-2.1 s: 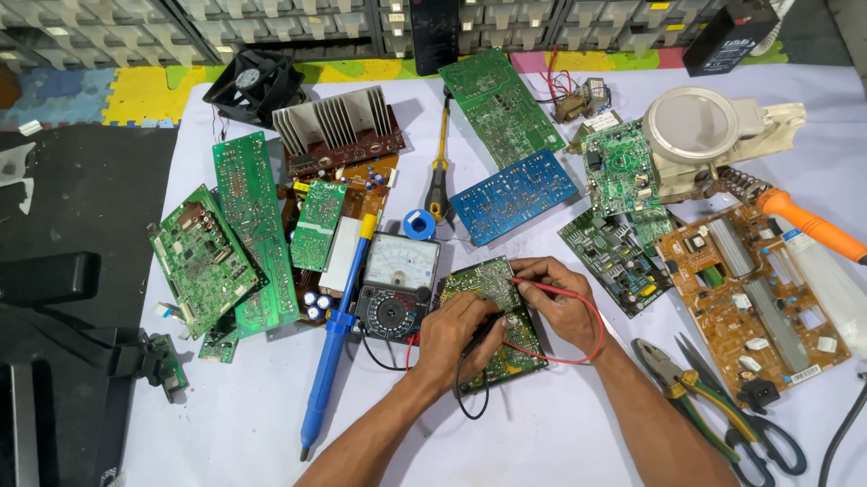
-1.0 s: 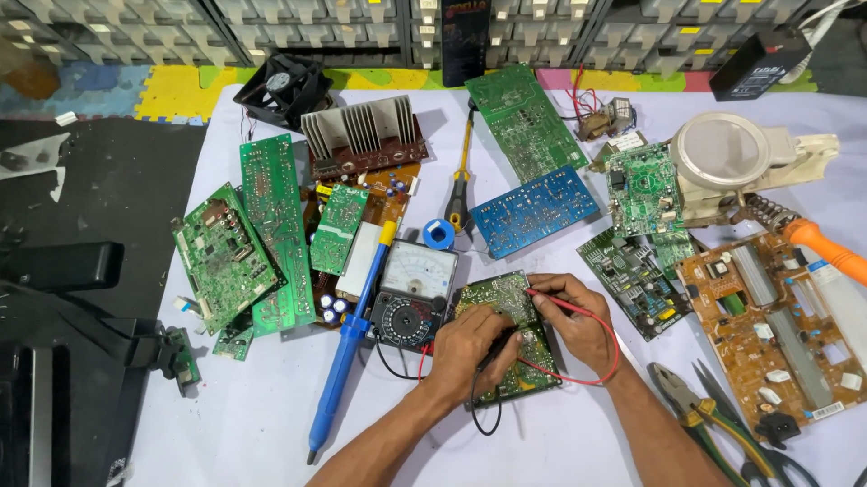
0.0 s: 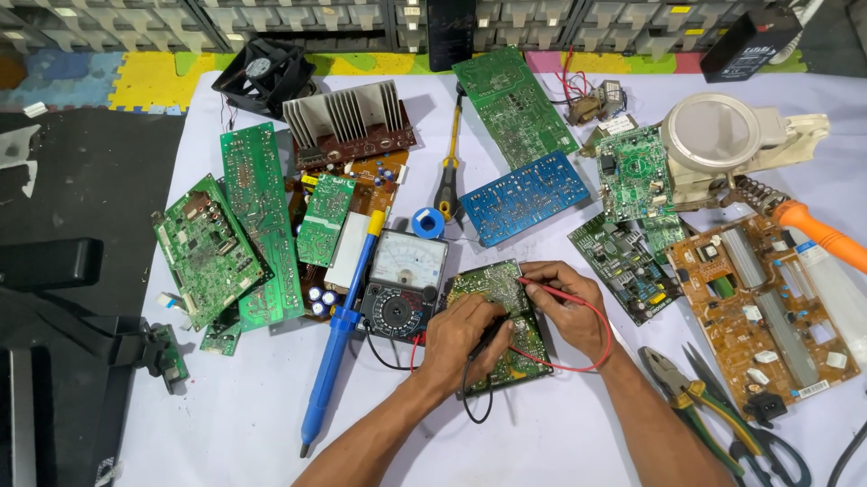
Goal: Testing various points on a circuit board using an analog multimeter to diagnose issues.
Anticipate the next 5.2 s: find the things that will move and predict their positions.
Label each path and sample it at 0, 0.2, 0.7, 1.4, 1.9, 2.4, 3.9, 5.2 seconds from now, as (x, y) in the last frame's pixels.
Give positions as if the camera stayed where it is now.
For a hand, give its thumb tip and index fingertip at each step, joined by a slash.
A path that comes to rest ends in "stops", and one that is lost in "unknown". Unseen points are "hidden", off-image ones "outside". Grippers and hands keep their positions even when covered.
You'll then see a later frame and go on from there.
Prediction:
black multimeter probe: (485, 337) (485, 338) (485, 340) (485, 336) (498, 347) (494, 346) (475, 355) (477, 349)
left hand: (510, 319)/(504, 317) (511, 318)/(505, 318) (512, 322)/(505, 322) (510, 317)/(505, 317) (516, 330)/(510, 321) (516, 329)/(510, 326) (508, 346)/(503, 337) (510, 344)/(504, 337)
right hand: (528, 285)/(527, 280) (529, 286)/(529, 281) (529, 286)/(528, 281) (529, 284)/(528, 280) (529, 285)/(527, 280) (530, 288)/(529, 283) (530, 306)/(524, 299) (529, 310)/(523, 298)

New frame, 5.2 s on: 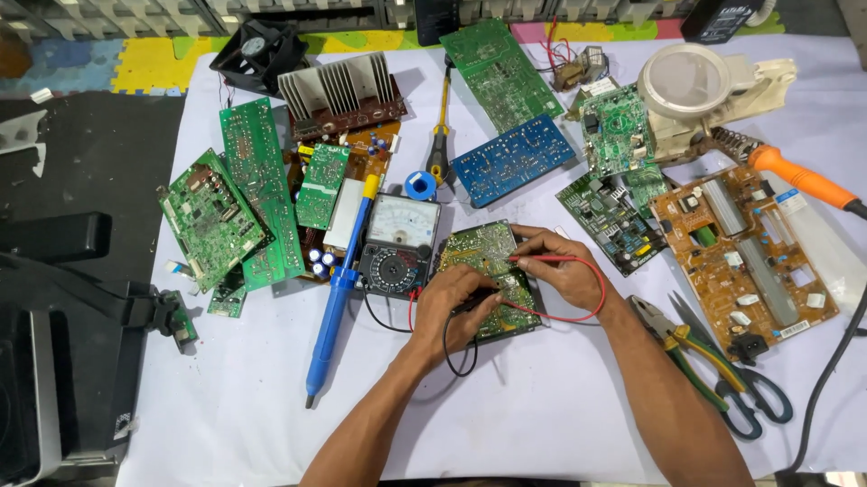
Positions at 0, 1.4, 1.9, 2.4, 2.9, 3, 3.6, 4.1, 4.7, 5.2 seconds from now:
black multimeter probe: (470, 302) (475, 287) stops
left hand: (501, 296)/(495, 290) (502, 275)/(498, 268) (502, 274)/(499, 267) (505, 272)/(502, 265) (504, 274)/(500, 268) (505, 274)/(499, 268) (500, 274)/(499, 264) stops
right hand: (518, 265)/(513, 255) (518, 249)/(516, 243) (520, 249)/(519, 242) stops

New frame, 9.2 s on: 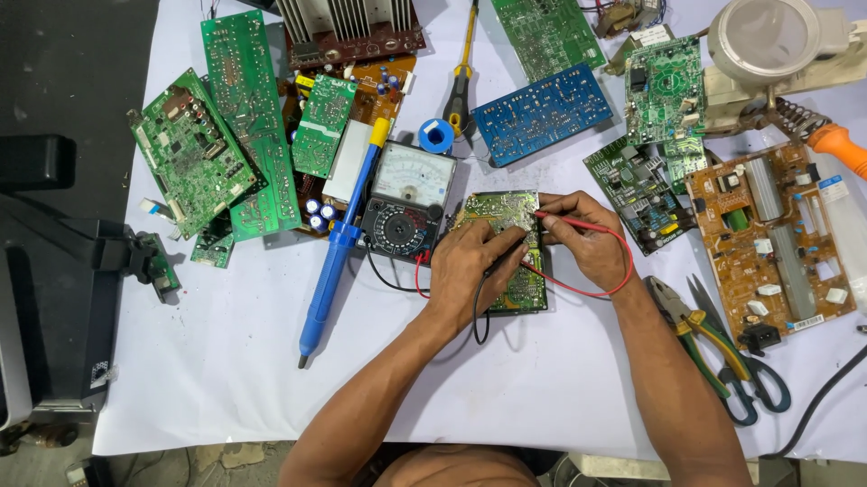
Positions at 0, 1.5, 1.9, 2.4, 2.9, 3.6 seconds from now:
left hand: (525, 246)/(523, 236) (522, 236)/(522, 222) (523, 237)/(523, 224) (523, 236)/(523, 224) (523, 237)/(524, 225) (522, 236)/(520, 217)

